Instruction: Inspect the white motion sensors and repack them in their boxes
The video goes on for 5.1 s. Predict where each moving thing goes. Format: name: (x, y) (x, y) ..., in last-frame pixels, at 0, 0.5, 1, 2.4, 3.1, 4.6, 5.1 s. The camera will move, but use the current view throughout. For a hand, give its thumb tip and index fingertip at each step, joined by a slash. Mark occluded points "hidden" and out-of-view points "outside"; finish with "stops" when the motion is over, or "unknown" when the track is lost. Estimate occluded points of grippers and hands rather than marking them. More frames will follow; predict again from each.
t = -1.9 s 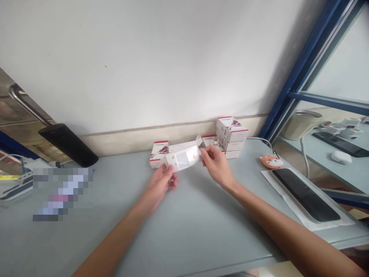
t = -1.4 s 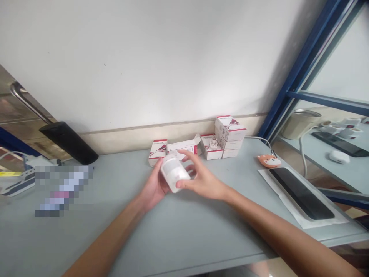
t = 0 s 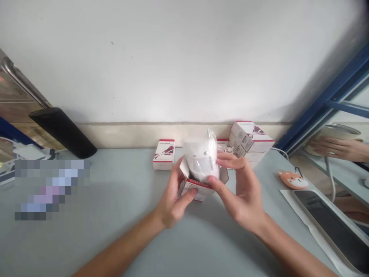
white motion sensor in plastic wrap: (201, 162) (203, 161) (199, 173) (200, 174) hidden hidden hidden
red and white sensor box: (197, 189) (201, 190) (197, 189) (198, 190) (199, 193) (204, 198) (204, 193)
left hand: (197, 188)/(189, 157) (198, 190)/(194, 162) (196, 194)/(180, 158) (194, 187)/(193, 171) (200, 191)/(197, 176) (208, 198)/(202, 194) (202, 197)/(213, 181)
right hand: (213, 179)/(220, 168) (217, 175)/(222, 145) (221, 179)/(212, 159) (230, 156)/(223, 152) (236, 175)/(213, 172) (213, 179)/(213, 174) (219, 177)/(214, 179)

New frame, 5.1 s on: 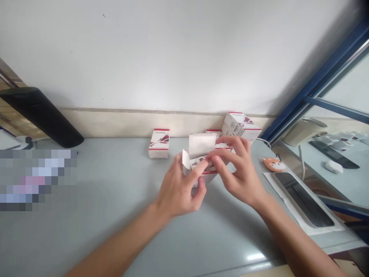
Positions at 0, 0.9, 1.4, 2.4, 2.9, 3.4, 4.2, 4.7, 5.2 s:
red and white sensor box: (202, 171) (208, 146) (210, 150) (222, 135) (235, 122) hidden (199, 149) (170, 143) (180, 139)
left hand: (198, 178)/(209, 161) (196, 175)/(207, 161) (192, 181)/(209, 174) (192, 172)/(200, 159) (193, 172)/(195, 151) (193, 169)/(190, 151) (169, 148)/(172, 138) (168, 159)/(172, 142) (159, 153)/(168, 143)
right hand: (214, 158)/(210, 160) (226, 156)/(215, 161) (228, 164)/(220, 172) (220, 158)/(210, 151) (215, 155)/(215, 142) (212, 159)/(211, 157) (199, 165)/(201, 144) (178, 156)/(174, 147) (184, 158)/(180, 142)

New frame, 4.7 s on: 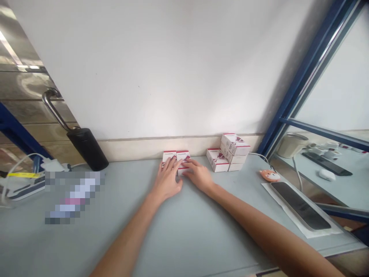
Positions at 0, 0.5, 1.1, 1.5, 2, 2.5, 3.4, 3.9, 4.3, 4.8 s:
red and white sensor box: (183, 160) (194, 155) stops
red and white sensor box: (217, 160) (217, 160) (205, 166) (204, 162) (204, 171) (214, 180) (201, 170) (197, 170) (193, 167) (192, 167)
left hand: (179, 175)/(182, 160) (171, 170)/(178, 162) (191, 176)/(199, 174) (195, 179)/(198, 166) (197, 179)/(192, 165) (196, 188)/(219, 181) (197, 178)/(195, 167) (193, 174)/(197, 165) (189, 171)/(191, 162) (188, 172)/(194, 164)
right hand: (187, 173)/(183, 165) (192, 173)/(188, 161) (211, 173)/(206, 159) (208, 166)/(206, 159) (206, 168)/(203, 167) (210, 165)/(208, 164) (214, 167)/(205, 166) (208, 167)/(205, 166) (209, 168)/(209, 168) (206, 170)/(200, 167)

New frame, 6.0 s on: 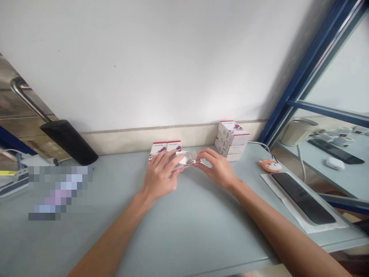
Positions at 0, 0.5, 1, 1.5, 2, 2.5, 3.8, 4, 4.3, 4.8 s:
red and white sensor box: (179, 162) (179, 162) (183, 168) (191, 169) (190, 163) (187, 161) (171, 182) (172, 183) (174, 179) (160, 179)
small packet of screws: (194, 162) (204, 161) hidden hidden hidden hidden hidden hidden hidden hidden
white motion sensor with antenna: hidden hidden hidden hidden (200, 159) (203, 158) (217, 150) (214, 155) (211, 158) (207, 164)
clear plastic bag: hidden hidden hidden hidden (201, 159) (204, 158) (216, 150) (214, 154) (211, 157) (207, 163)
left hand: (177, 166)/(184, 158) (177, 166)/(183, 158) (184, 173)/(193, 167) (193, 177)/(201, 171) (191, 170)/(194, 152) (191, 171)/(195, 151) (170, 170)/(179, 161) (167, 172)/(180, 166) (166, 169)/(180, 170) (199, 182)/(196, 172)
right hand: (196, 163)/(197, 161) (206, 158)/(205, 159) (195, 162)/(193, 162) (198, 159)/(196, 161) (208, 152)/(209, 155) (214, 153)/(214, 154) (229, 138)/(231, 140) (224, 142)/(227, 144) (219, 146)/(223, 147) (217, 147)/(221, 152)

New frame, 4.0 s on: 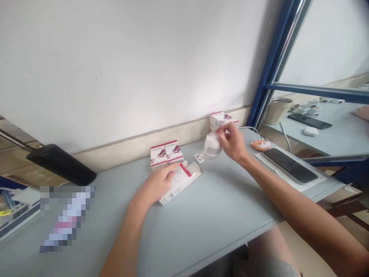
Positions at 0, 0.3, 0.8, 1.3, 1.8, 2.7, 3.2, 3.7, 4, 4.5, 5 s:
red and white sensor box: (179, 181) (180, 176) (167, 178) stops
white motion sensor with antenna: (212, 145) (210, 149) (208, 155) (207, 152) (208, 154) (203, 155) (201, 157) (198, 169) (201, 179) (200, 179) (195, 176)
clear plastic bag: (212, 145) (210, 149) (210, 156) (208, 154) (211, 155) (205, 156) (207, 151) (213, 120) (198, 142) (199, 145) (201, 146)
left hand: (172, 171)/(183, 163) (171, 168)/(184, 166) (204, 173)/(199, 165) (198, 170)/(194, 176) (199, 169)/(202, 167) (189, 164)/(198, 170) (191, 164)/(202, 162) (193, 170)/(200, 165) (197, 176)/(206, 170) (192, 169)/(206, 168) (188, 168)/(202, 170)
right hand: (218, 132)/(221, 133) (214, 136)/(218, 137) (213, 138)/(217, 142) (219, 135)/(223, 139) (220, 136)/(222, 140) (218, 133)/(221, 137) (217, 129)/(220, 130) (237, 100)/(235, 102) (207, 134)/(203, 134) (205, 135)/(202, 135) (203, 150)/(198, 160)

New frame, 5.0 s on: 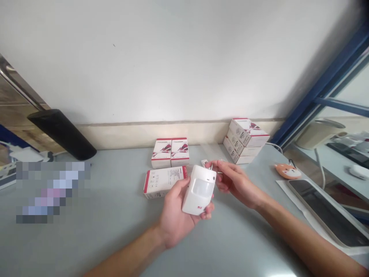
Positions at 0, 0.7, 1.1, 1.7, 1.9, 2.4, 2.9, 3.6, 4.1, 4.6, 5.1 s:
white motion sensor with antenna: (199, 191) (204, 197) (205, 196) (192, 194) (192, 191) (188, 197) (187, 199) (185, 201) (183, 193) (180, 187) (182, 189)
clear plastic bag: (212, 152) (212, 152) (212, 152) (212, 152) (212, 152) (212, 152) (212, 152) (212, 152) (212, 152) (224, 151) (216, 163)
left hand: (192, 179)/(210, 186) (195, 188)/(212, 195) (197, 191)/(212, 190) (185, 188)/(199, 197) (182, 186)/(196, 196) (179, 184)/(196, 191) (178, 189)/(195, 187) (176, 192)/(191, 188) (174, 184)/(191, 188) (170, 182)/(187, 183) (172, 184)/(189, 185)
right hand: (217, 162)/(206, 171) (247, 140)/(241, 148) (285, 128)/(271, 138) (305, 123)/(285, 135) (291, 126)/(279, 137) unknown

